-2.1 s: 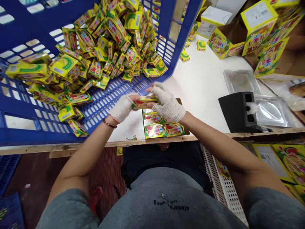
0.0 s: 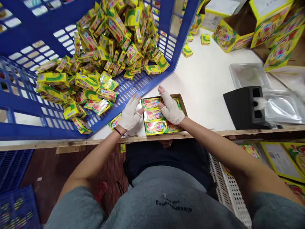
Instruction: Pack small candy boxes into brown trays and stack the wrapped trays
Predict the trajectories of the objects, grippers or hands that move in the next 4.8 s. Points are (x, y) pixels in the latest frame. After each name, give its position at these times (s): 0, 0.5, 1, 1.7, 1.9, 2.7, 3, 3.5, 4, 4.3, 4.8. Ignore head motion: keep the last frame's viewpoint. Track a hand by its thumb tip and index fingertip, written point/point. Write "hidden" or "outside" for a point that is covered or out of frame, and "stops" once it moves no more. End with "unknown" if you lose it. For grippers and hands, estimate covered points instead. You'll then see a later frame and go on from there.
small yellow candy box: (116, 121) (121, 122) (128, 113) (159, 126) (162, 125) (157, 127) (154, 128) stops
small yellow candy box: hidden hidden hidden (178, 121) (175, 115) (171, 127) hidden hidden hidden hidden hidden
small yellow candy box: (102, 107) (102, 107) (102, 107) (102, 107) (102, 107) (102, 107) (105, 107) (159, 113) (152, 114) (152, 114) hidden
small yellow candy box: (108, 94) (108, 94) (108, 94) (108, 94) (108, 94) (108, 94) (108, 94) (108, 94) (117, 100) (134, 98) (168, 97)
left hand: (145, 109)/(143, 98) (124, 123)/(116, 116) (131, 118)/(125, 109) (162, 123)/(160, 120) (170, 118)/(168, 114) (157, 123)/(158, 119) (118, 106)/(107, 105) (159, 122)/(155, 106) (125, 104)/(113, 102) (136, 107)/(125, 94) unknown
right hand: (155, 104)/(151, 92) (145, 121)/(142, 109) (165, 92)/(158, 92) (185, 114)/(182, 112) (179, 106)/(178, 98) (166, 120)/(165, 121) (167, 131)/(171, 134) (162, 107)/(157, 103) (169, 110)/(168, 111) (169, 115)/(167, 116) (166, 97)/(163, 87)

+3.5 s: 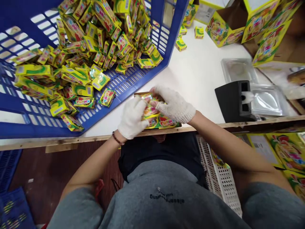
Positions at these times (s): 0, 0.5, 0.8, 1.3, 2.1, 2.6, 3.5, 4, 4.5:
small yellow candy box: (151, 108) (144, 110) (144, 110) hidden hidden hidden hidden hidden hidden
small yellow candy box: (107, 97) (107, 96) (124, 93) (159, 91) (157, 99) hidden hidden hidden hidden
small yellow candy box: (101, 81) (101, 81) (101, 81) (101, 81) (101, 81) (101, 81) (138, 88) (143, 114) (142, 115)
small yellow candy box: (84, 102) (84, 102) (84, 102) (84, 102) (84, 102) (84, 102) (84, 102) (87, 103) (95, 113)
left hand: (151, 117)/(147, 101) (116, 99)/(103, 98) (128, 102)/(115, 89) unknown
right hand: (153, 102)/(149, 98) (161, 105)/(160, 106) (162, 110)/(160, 111) (157, 92)/(155, 81) (161, 99)/(155, 88) (166, 106)/(165, 105) (151, 96)/(148, 90) (139, 118)/(141, 122) (139, 125)/(140, 123)

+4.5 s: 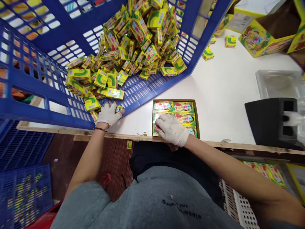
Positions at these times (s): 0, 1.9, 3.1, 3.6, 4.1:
small yellow candy box: hidden (161, 93) (161, 102) (163, 102) (165, 102)
small yellow candy box: hidden (106, 102) (106, 102) (110, 93) (110, 92)
left hand: (122, 111)/(116, 104) (157, 94)/(153, 87) (155, 108)/(152, 97) (132, 104)/(121, 97) (118, 91)/(111, 86)
right hand: (156, 127)/(157, 125) (165, 92)/(158, 87) (163, 102)/(159, 92) (153, 113)/(153, 103) (175, 93)/(172, 87)

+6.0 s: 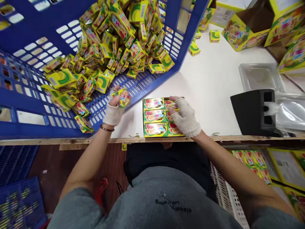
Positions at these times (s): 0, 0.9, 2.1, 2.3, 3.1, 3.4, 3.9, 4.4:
small yellow candy box: (122, 97) (157, 103) (152, 102) stops
small yellow candy box: hidden (95, 108) (101, 109) (107, 101) (177, 98) (175, 99) hidden hidden
left hand: (119, 94)/(122, 88) (164, 112)/(162, 101) (112, 105)/(101, 104) (116, 101)/(107, 94) (174, 99)/(174, 92) (167, 100)/(165, 100) (167, 103)/(167, 94) (193, 101)/(188, 89)
right hand: (167, 109)/(165, 101) (176, 105)/(172, 106) (181, 106)/(178, 94) (188, 96)/(186, 86) (175, 91)/(172, 95) (176, 97)/(172, 99) (162, 109)/(164, 94) (292, 77)/(286, 78)

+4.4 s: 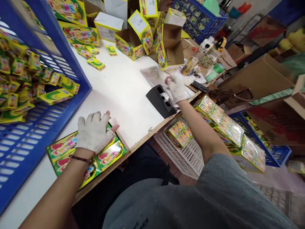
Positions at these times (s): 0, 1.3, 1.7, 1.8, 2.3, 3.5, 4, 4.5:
clear plastic lid: hidden hidden (102, 147) (94, 155) (93, 153) (89, 153) stops
left hand: (117, 124)/(109, 113) (115, 123)/(109, 116) outside (8, 145)/(2, 106) (113, 134)/(112, 124) (124, 144)/(117, 127) (123, 142)/(116, 126) (125, 143)/(117, 126)

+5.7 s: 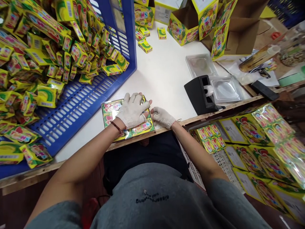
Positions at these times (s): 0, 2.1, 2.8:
clear plastic lid: (128, 116) (141, 110) (142, 111)
left hand: (147, 113)/(150, 103) (131, 127)/(125, 128) (130, 133)/(128, 141)
right hand: (148, 116)/(151, 113) (145, 114)/(139, 100) (145, 117)/(139, 102)

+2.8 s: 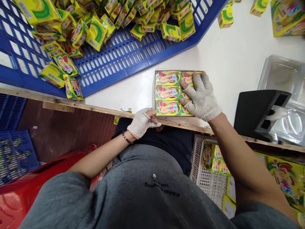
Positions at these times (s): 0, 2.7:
left hand: (162, 109)/(153, 116) (155, 116)/(155, 117)
right hand: (179, 101)/(180, 82) (206, 132)/(201, 136)

